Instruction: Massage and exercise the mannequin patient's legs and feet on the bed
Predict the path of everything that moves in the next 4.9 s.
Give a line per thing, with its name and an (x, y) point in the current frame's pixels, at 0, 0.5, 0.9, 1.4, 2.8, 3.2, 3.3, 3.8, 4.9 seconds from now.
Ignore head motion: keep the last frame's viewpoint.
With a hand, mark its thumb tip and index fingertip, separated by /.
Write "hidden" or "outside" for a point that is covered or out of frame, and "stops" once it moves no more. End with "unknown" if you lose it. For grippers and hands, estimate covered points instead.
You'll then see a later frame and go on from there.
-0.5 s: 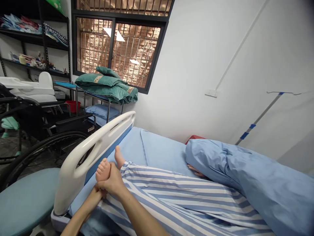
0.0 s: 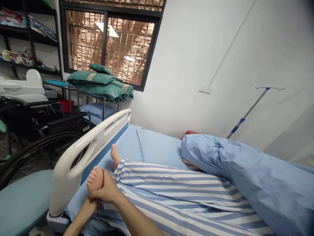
mannequin leg in striped pajamas: (155, 214) (161, 219) (165, 224) stops
mannequin leg in striped pajamas: (169, 182) (169, 182) (169, 182) (173, 179) (183, 164) (191, 153) (190, 153) (180, 162) (192, 153)
right hand: (89, 200)/(98, 176) (106, 189)/(112, 170) (153, 186)/(153, 188) (168, 197)/(169, 199) unknown

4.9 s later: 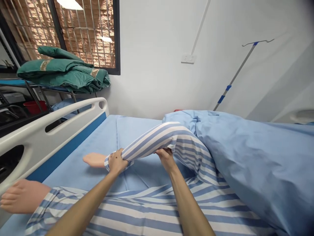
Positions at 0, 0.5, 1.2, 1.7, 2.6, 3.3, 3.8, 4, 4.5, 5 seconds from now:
mannequin leg in striped pajamas: (164, 135) (160, 138) (147, 150) (164, 133) (152, 144) (144, 154) (142, 155) (142, 155) (141, 156) (142, 159)
left hand: (124, 161)/(125, 153) (117, 163)/(120, 155) (91, 145)/(98, 136) (120, 156)/(122, 147) (103, 159)/(107, 151) (93, 152)/(98, 145) (95, 153)/(100, 146) (96, 149)/(101, 143) (97, 146)/(103, 141) (97, 157)/(103, 150)
right hand: (157, 150)/(156, 147) (153, 151)/(154, 150) (138, 157)/(138, 157) (162, 145)/(160, 141) (146, 154)/(145, 155) (135, 162)/(135, 161) (134, 164)/(134, 164) (133, 164)/(132, 164) (126, 184)/(124, 179) (127, 174)/(126, 167)

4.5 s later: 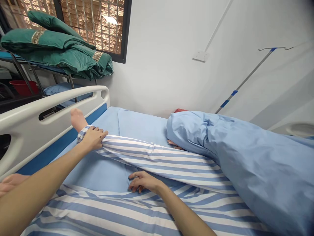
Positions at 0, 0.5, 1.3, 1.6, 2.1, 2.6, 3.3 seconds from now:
mannequin leg in striped pajamas: (145, 215) (145, 215) (145, 215) (145, 215) (145, 215) (145, 215) (150, 224)
mannequin leg in striped pajamas: (152, 157) (152, 161) (149, 162) (148, 161) (146, 162) (146, 164) (153, 179)
left hand: (100, 141)/(106, 136) (99, 153)/(105, 146) (99, 154)/(105, 146) (99, 154)/(105, 146) (98, 155)/(104, 145) (104, 159)/(105, 144) (66, 222)/(87, 194)
right hand: (132, 186)/(129, 179) (134, 175)/(131, 166) (143, 153)/(142, 149) (144, 150)/(143, 152) (143, 152)/(142, 150) (141, 156)/(141, 149) outside

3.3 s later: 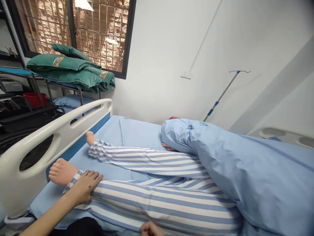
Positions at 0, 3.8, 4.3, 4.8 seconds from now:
mannequin leg in striped pajamas: (150, 203) (167, 183) (182, 176) (169, 187)
left hand: (92, 195)/(104, 178) (112, 190)/(119, 177) (137, 194)/(137, 185) (107, 188)/(114, 176)

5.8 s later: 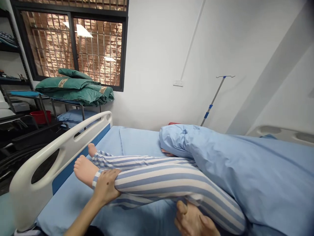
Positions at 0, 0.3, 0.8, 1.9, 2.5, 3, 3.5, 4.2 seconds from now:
mannequin leg in striped pajamas: (172, 179) (184, 174) (181, 178) (156, 203) (150, 202) (150, 201) (153, 202) (149, 205)
left hand: (116, 188)/(122, 174) (142, 198)/(142, 186) (133, 197)/(136, 185) (92, 195)/(102, 183) (100, 198)/(108, 187) (100, 198)/(108, 187) (94, 191)/(104, 181) (96, 197)/(105, 187)

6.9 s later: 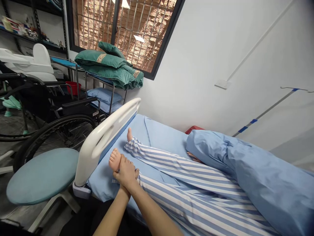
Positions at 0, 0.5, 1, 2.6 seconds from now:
mannequin leg in striped pajamas: (174, 201) (182, 205) (188, 207) (176, 194)
right hand: (117, 173)/(122, 157) (119, 176)/(123, 157) (135, 173)/(137, 157) (137, 163)/(136, 156)

